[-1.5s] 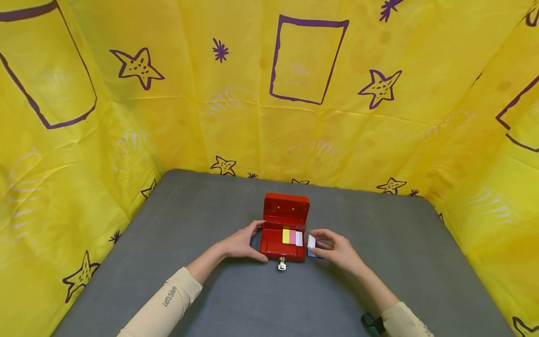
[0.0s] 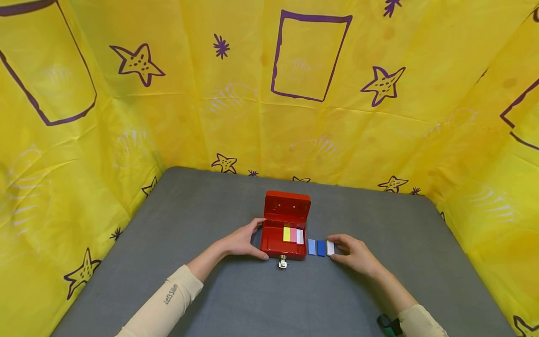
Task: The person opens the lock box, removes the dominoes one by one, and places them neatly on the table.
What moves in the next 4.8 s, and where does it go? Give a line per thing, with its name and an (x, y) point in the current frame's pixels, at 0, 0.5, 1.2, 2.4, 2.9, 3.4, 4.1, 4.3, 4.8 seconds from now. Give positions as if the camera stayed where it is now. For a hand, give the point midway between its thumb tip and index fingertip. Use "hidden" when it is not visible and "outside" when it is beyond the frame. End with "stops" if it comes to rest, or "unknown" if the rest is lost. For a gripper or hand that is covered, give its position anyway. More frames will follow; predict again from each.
right hand: (327, 250) (327, 251) (326, 249) (320, 238) (309, 235) (297, 232) (286, 235) (284, 236) (280, 238)

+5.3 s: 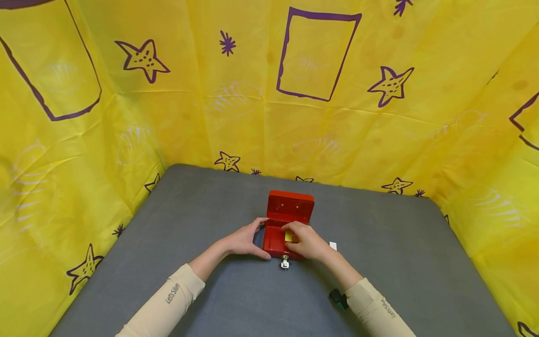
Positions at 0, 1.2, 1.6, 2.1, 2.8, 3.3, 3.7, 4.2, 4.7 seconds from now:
yellow domino: (289, 236) (279, 238) (277, 238) (275, 240) stops
right hand: (280, 239) (271, 241) (270, 241) (269, 239) (271, 238) (269, 239) stops

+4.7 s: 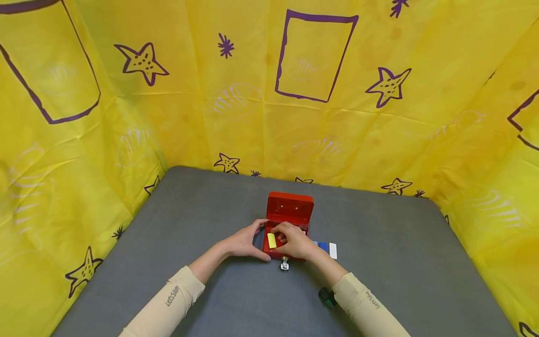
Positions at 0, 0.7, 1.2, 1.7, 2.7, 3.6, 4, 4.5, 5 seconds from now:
yellow domino: (271, 241) (271, 241) (274, 240) (277, 238) (287, 237) (305, 237) (313, 237) (327, 242) (338, 245)
right hand: (269, 244) (269, 244) (271, 242) (273, 241) (284, 240) (303, 239) (311, 241) (324, 244) (337, 247)

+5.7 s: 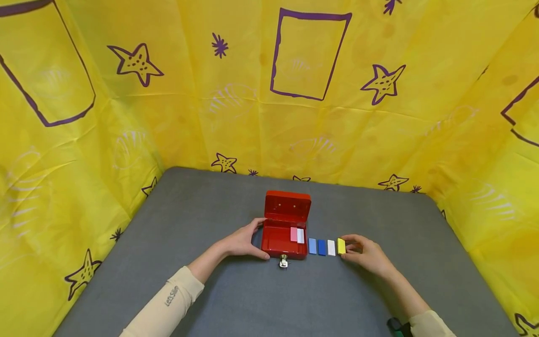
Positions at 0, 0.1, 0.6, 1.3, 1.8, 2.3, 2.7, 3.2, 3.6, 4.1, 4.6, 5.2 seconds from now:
right hand: (339, 249) (340, 250) (340, 251) (339, 252) (339, 252) (339, 249) (339, 246) (339, 243) (336, 240) (327, 235) (314, 231) (302, 231)

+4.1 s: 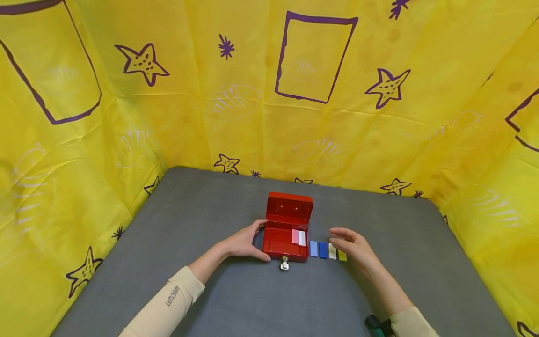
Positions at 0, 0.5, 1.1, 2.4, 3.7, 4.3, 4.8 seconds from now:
right hand: (329, 237) (316, 233) (304, 233) (290, 236) (286, 239) (280, 241) (278, 238)

